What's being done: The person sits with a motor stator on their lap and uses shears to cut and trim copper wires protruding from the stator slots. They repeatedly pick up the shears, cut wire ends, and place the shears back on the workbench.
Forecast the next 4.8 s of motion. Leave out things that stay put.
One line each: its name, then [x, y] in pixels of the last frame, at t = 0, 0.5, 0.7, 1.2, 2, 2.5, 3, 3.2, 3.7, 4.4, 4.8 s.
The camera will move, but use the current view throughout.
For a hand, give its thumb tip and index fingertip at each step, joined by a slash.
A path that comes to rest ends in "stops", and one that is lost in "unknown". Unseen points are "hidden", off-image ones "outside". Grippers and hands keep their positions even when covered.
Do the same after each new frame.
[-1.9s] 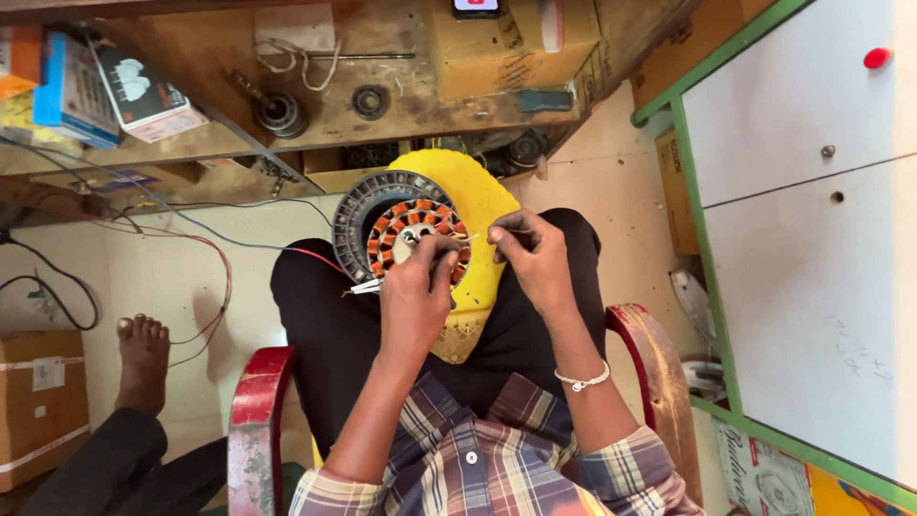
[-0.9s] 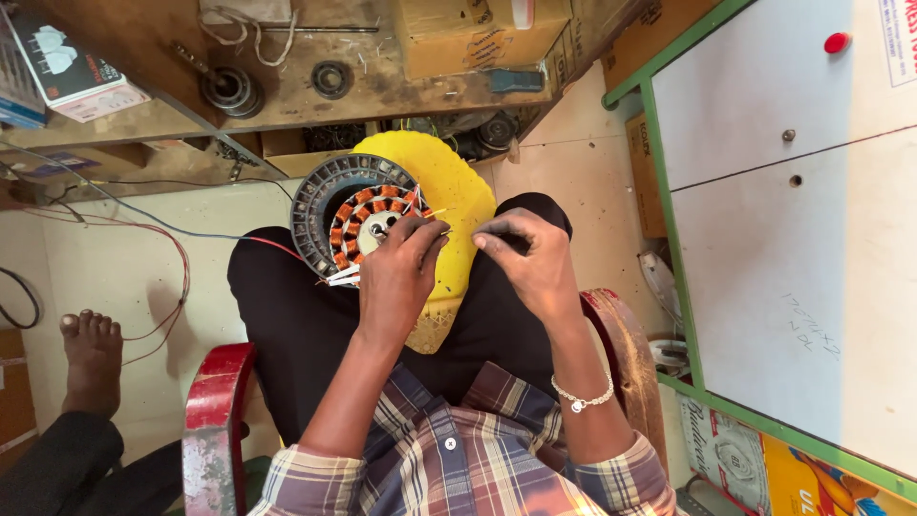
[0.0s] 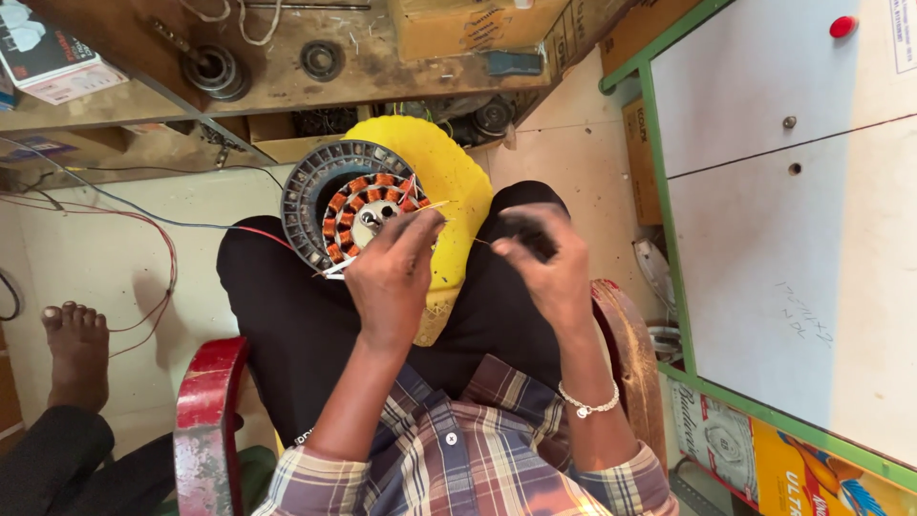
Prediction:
copper-wound motor stator: [372, 219] [372, 219] [372, 219] [372, 219] [372, 219] [372, 219] [392, 233] [386, 222] stops
round grey motor housing: [348, 204] [348, 204] [348, 204] [348, 204] [348, 204] [348, 204] [364, 211] [373, 196] [366, 192] stops
metal shears: hidden hidden hidden hidden outside [763, 187] [537, 390] [533, 393] [529, 391] [500, 350] [441, 345]
left hand: [435, 228]/[433, 214] [426, 258]/[418, 242] [423, 239]/[416, 222] [429, 242]/[424, 228] [420, 312]/[402, 282] [320, 299]/[322, 295] [305, 258]/[307, 243] [295, 201]/[293, 191] [436, 274]/[415, 246] [406, 330]/[408, 333] [400, 330]/[405, 342]
right hand: [500, 240]/[509, 223] [486, 251]/[483, 239] [492, 246]/[484, 239] [466, 256]/[461, 244] outside [780, 180]/[773, 187] [560, 345]/[545, 337] [537, 360]/[530, 337] [527, 359]/[520, 350] [494, 359]/[486, 338] [452, 341]/[439, 324]

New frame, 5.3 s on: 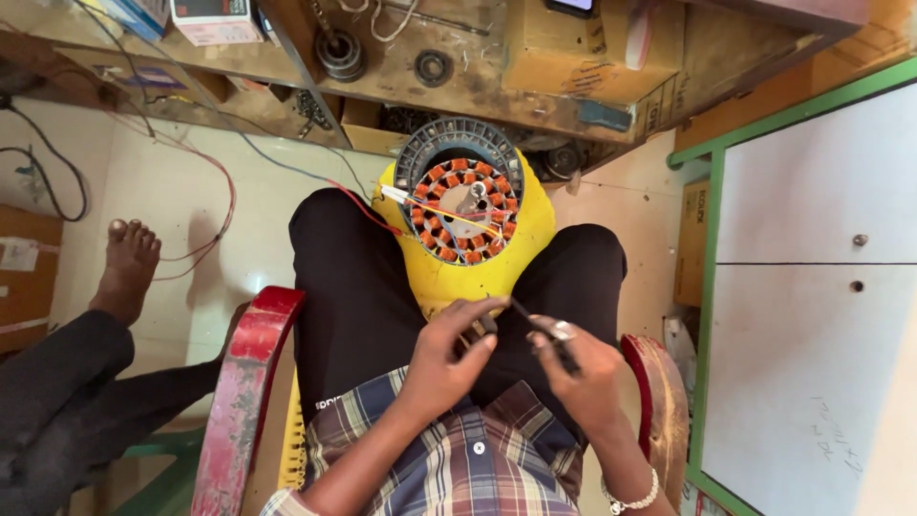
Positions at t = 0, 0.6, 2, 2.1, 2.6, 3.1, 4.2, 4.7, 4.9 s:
metal shears: [545, 330] [565, 328] [492, 325] [505, 309] [495, 321] [512, 302] [488, 325] [479, 330] [478, 334]
left hand: [491, 341]/[498, 306] [490, 287]/[494, 263] [463, 307]/[471, 320] [461, 308]/[470, 320] [465, 310]/[473, 322] [464, 312]/[471, 323] [467, 321]/[470, 329] [467, 324]/[467, 333] [465, 329]/[469, 330]
right hand: [537, 336]/[535, 317] [556, 328]/[556, 313] [508, 332]/[508, 313] [516, 322]/[516, 303] [510, 326]/[509, 307] [510, 314]/[511, 299] [500, 335]/[496, 319] [490, 341]/[489, 324] [490, 349]/[490, 331]

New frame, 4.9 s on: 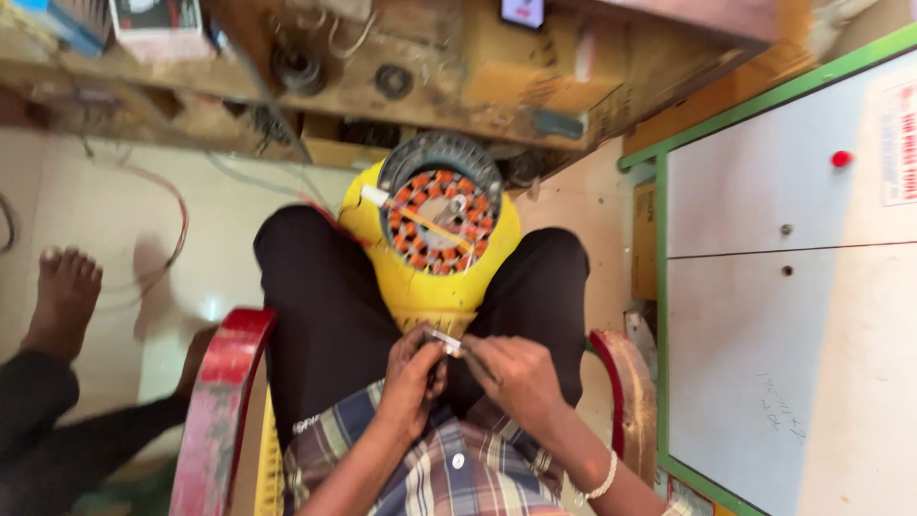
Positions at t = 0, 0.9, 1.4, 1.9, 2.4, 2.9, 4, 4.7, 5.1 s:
copper-wound motor stator: [440, 221] [440, 221] [440, 221] [440, 221] [440, 221] [440, 221] [440, 221] [440, 221] [466, 247]
round grey motor housing: [440, 192] [440, 192] [440, 192] [440, 192] [440, 192] [440, 192] [440, 192] [446, 213] [449, 224]
metal shears: [456, 347] [470, 374] [575, 260] [585, 256] [578, 273] [609, 265] [712, 230] [652, 362] [649, 356]
left hand: [441, 343]/[445, 344] [405, 333]/[405, 340] [456, 342]/[445, 334] [411, 329]/[402, 330] [429, 338]/[422, 327] [419, 320]/[423, 302] [355, 180]/[351, 163] [411, 183]/[413, 148] [460, 256]/[476, 208]
right hand: [468, 361]/[467, 343] [474, 374]/[474, 361] [586, 271]/[572, 259] [588, 265]/[581, 256] [587, 273]/[580, 268] [610, 272]/[609, 258] [695, 219]/[696, 208] [646, 353]/[639, 344] [648, 353]/[643, 345]

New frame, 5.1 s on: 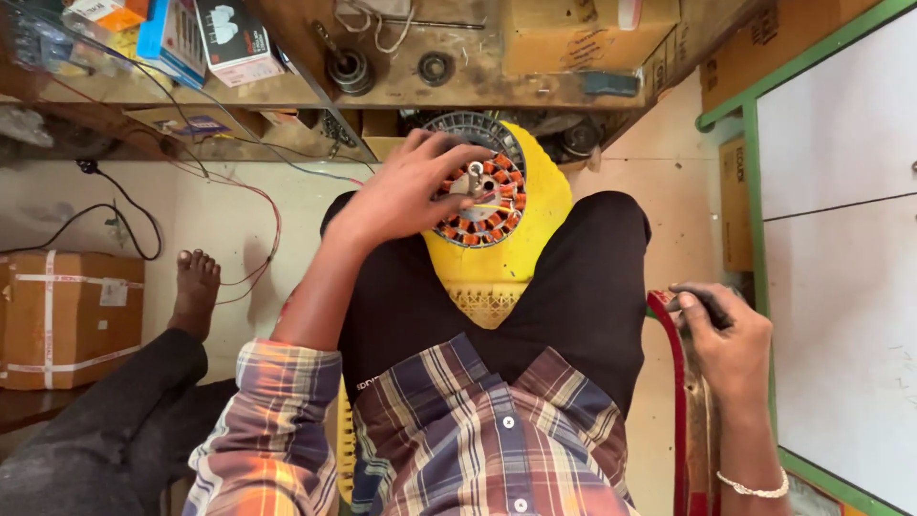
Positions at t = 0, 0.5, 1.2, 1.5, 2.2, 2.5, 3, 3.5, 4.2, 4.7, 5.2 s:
copper-wound motor stator: [477, 198] [469, 189] [461, 176] stops
metal shears: [691, 302] [682, 306] [671, 311] hidden hidden hidden hidden outside stops
left hand: [469, 205]/[480, 156] [483, 190]/[462, 171] [417, 169]/[389, 131] [361, 232]/[353, 218] [420, 245]/[418, 226] [392, 223]/[391, 212] [459, 216]/[472, 200] [469, 213]/[471, 193] [485, 211]/[482, 197] [481, 212]/[479, 188] [500, 195]/[501, 184]
right hand: [686, 297]/[681, 291] [682, 301]/[679, 297] [675, 311]/[668, 305] [536, 342]/[532, 338] [546, 313]/[540, 313] [544, 263]/[534, 264] [554, 247]/[542, 250] [534, 218]/[531, 209] [504, 199]/[512, 183] [523, 186]/[526, 183] [515, 213]/[521, 214]

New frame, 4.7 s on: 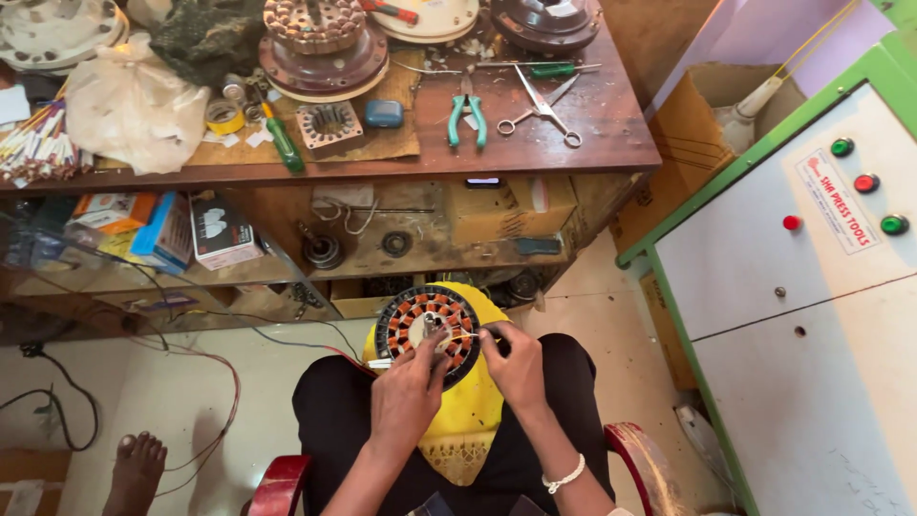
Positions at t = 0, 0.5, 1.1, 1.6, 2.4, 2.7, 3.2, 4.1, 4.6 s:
left hand: [447, 360]/[442, 338] [462, 341]/[462, 332] [463, 339]/[463, 332] [467, 338]/[465, 331] [468, 356]/[461, 330] [464, 369]/[470, 349] [440, 363]/[435, 351] [407, 399]/[400, 382] [420, 398]/[412, 384]
right hand: [481, 330]/[483, 326] [477, 353]/[482, 352] [501, 337]/[480, 356] [496, 329]/[492, 327] [486, 344]/[485, 341] [472, 358]/[476, 347] [453, 362]/[448, 363] [430, 386]/[429, 393] [547, 96]/[590, 92]

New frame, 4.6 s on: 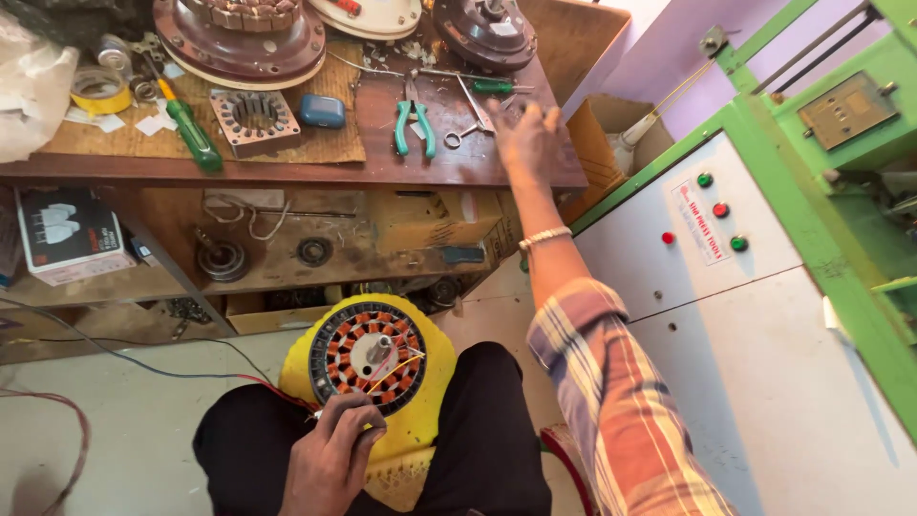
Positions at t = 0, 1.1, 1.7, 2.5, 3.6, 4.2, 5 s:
metal shears: [480, 120] [532, 155] [421, 438] [388, 459] [469, 374] [517, 163] hidden
left hand: [379, 426]/[371, 412] [312, 387]/[275, 372] [342, 404]/[293, 377] [365, 419]/[329, 379] [350, 411]/[315, 379] [344, 416]/[314, 393] [368, 435]/[362, 426]
right hand: [490, 106]/[528, 105] [535, 190]/[565, 139] [430, 480]/[425, 435] [425, 505]/[423, 429] [475, 413]/[477, 370] [549, 179]/[551, 161] [379, 443]/[379, 427]

